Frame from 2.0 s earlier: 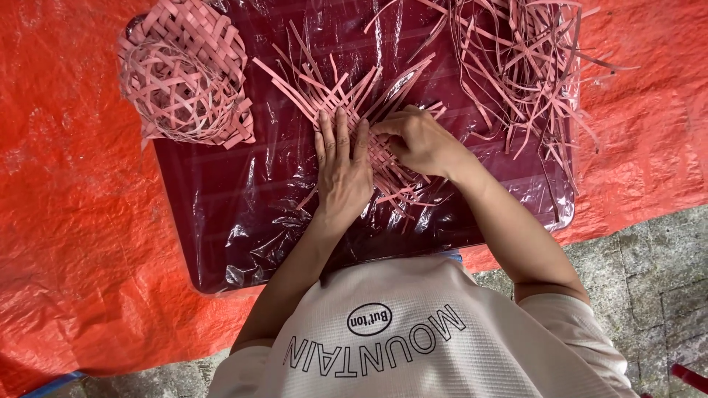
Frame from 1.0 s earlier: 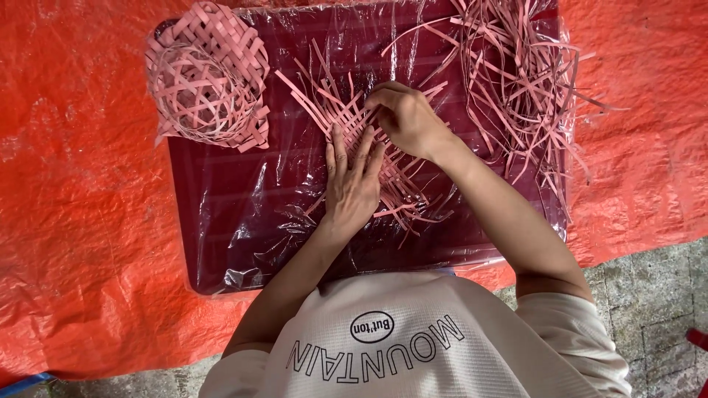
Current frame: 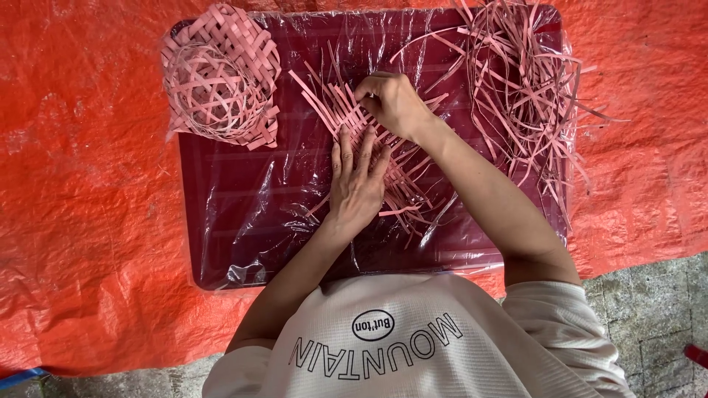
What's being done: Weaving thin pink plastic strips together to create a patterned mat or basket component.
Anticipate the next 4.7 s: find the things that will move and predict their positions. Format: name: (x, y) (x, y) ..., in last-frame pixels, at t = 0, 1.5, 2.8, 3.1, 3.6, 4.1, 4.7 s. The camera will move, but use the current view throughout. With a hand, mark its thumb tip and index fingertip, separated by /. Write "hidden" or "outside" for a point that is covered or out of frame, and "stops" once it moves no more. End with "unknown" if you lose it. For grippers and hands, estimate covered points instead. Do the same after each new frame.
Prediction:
left hand: (377, 179)/(388, 141) (354, 154)/(355, 136) (335, 119)/(338, 122) (333, 117)/(338, 116) (346, 124)/(340, 120) (358, 118)/(333, 95) (345, 118)/(328, 89)
right hand: (365, 97)/(356, 99) (382, 122)/(385, 126) (383, 152)/(372, 119) (383, 149)/(370, 120) (386, 152)/(369, 113) (395, 128)/(373, 115) (387, 155)/(371, 114)

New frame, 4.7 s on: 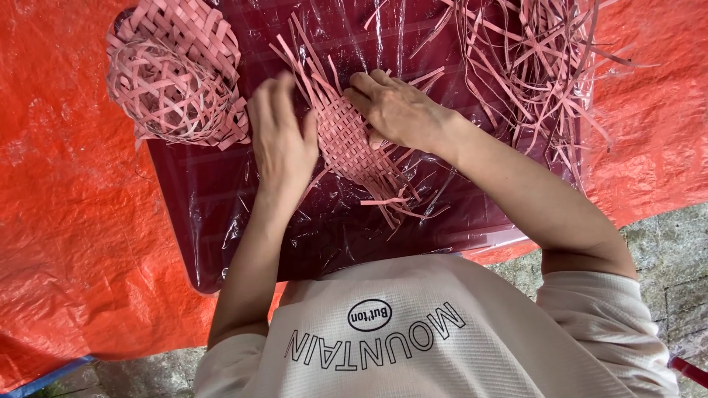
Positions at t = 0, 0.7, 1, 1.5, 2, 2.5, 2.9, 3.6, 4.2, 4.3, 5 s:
left hand: (314, 106)/(287, 77) (361, 164)/(357, 106) (366, 167)/(366, 106) (370, 183)/(365, 114) (368, 180)/(364, 115) (370, 181)/(361, 119) (371, 181)/(358, 121) (371, 178)/(354, 126) (293, 104)/(289, 92) (300, 111)/(295, 100) (303, 100)/(295, 94)
right hand: (370, 140)/(345, 96) (371, 138)/(345, 84) (376, 147)/(363, 121) (389, 177)/(389, 169) (392, 153)/(395, 155) (385, 151)/(382, 143) (381, 151)/(364, 123) (381, 129)/(358, 118) (375, 128)/(363, 120) (371, 127)/(365, 121) (362, 124)/(357, 114)

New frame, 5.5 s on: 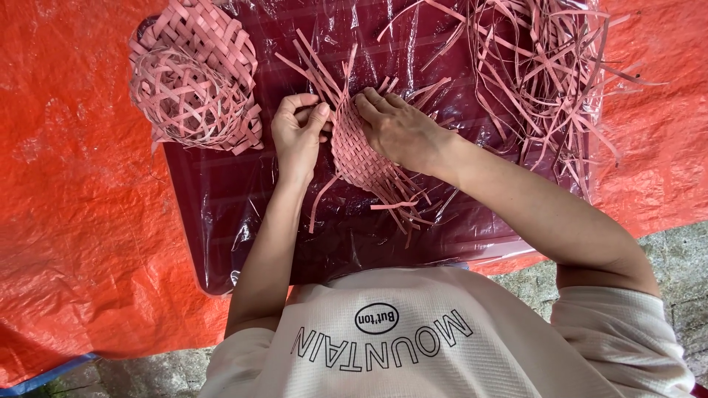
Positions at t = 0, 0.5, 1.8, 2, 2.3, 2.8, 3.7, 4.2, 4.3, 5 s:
left hand: (325, 103)/(316, 99) (316, 109)/(313, 106) (320, 103)/(315, 102) (327, 103)/(325, 101) (330, 104)/(325, 103) (322, 96)/(326, 105) (312, 105)/(321, 111) (325, 107)/(326, 115) (322, 108)/(323, 116) (325, 108)/(325, 110)
right hand: (380, 133)/(369, 121) (369, 134)/(365, 121) (383, 133)/(342, 117) (371, 135)/(349, 114) (380, 136)/(343, 115) (388, 133)/(336, 114) (391, 131)/(338, 120) (391, 129)/(336, 118) (393, 130)/(336, 119) (397, 139)/(343, 121)

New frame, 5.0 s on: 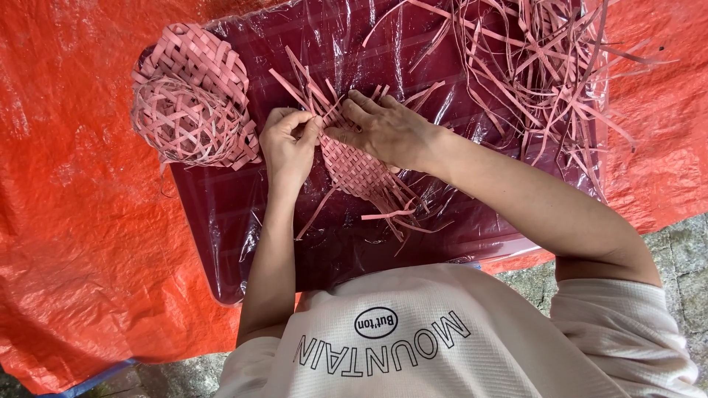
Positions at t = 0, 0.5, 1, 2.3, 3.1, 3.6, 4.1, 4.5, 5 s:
right hand: (386, 145)/(330, 131) (389, 142)/(330, 122) (393, 153)/(331, 121) (395, 170)/(329, 113) (397, 172)/(322, 121) (398, 179)/(337, 118) (389, 172)/(330, 126) (367, 171)/(350, 152) (332, 125)/(332, 125)

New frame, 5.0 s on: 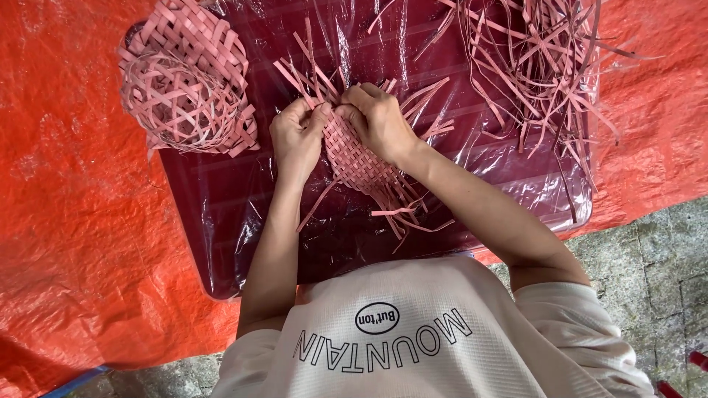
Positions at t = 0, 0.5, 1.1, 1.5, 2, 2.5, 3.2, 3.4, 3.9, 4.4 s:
left hand: (323, 109)/(324, 108) (333, 107)/(326, 101) (323, 117)/(319, 109) (321, 123)/(316, 108) (314, 127)/(309, 111) (316, 128)/(312, 108) (328, 116)/(322, 99) (333, 116)/(322, 100) (329, 120)/(325, 111) (327, 120)/(324, 115)
right hand: (340, 111)/(339, 111) (351, 116)/(356, 121) (347, 105)/(352, 118) (345, 109)/(342, 119) (338, 111)/(342, 123) (339, 112)/(347, 122) (343, 111)/(341, 107) (344, 108)/(336, 102) (338, 109)/(330, 98) (338, 120)/(327, 105)

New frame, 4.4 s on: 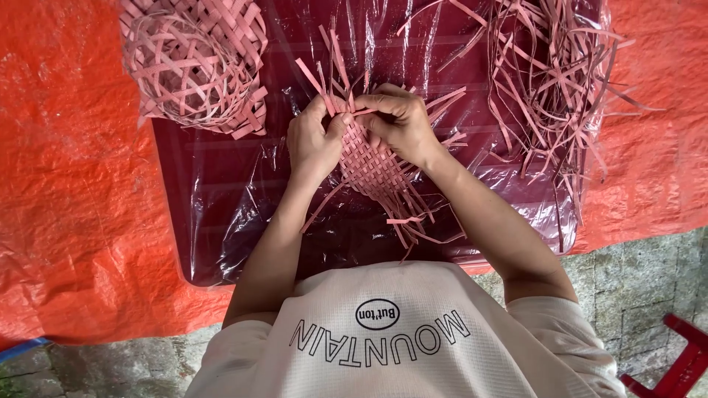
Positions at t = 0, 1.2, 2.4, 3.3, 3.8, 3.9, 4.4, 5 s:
left hand: (344, 116)/(342, 111) (342, 118)/(340, 116) (339, 117)/(346, 109) (353, 111)/(343, 95) (354, 115)/(352, 103) (349, 123)/(347, 117) (343, 125)/(338, 118) (347, 123)/(338, 116)
right hand: (360, 119)/(352, 103) (359, 126)/(361, 121) (376, 118)/(359, 117) (380, 119)/(366, 111) (373, 116)/(369, 106) (374, 114)/(370, 108) (368, 118)/(366, 108) (369, 121)/(369, 118)

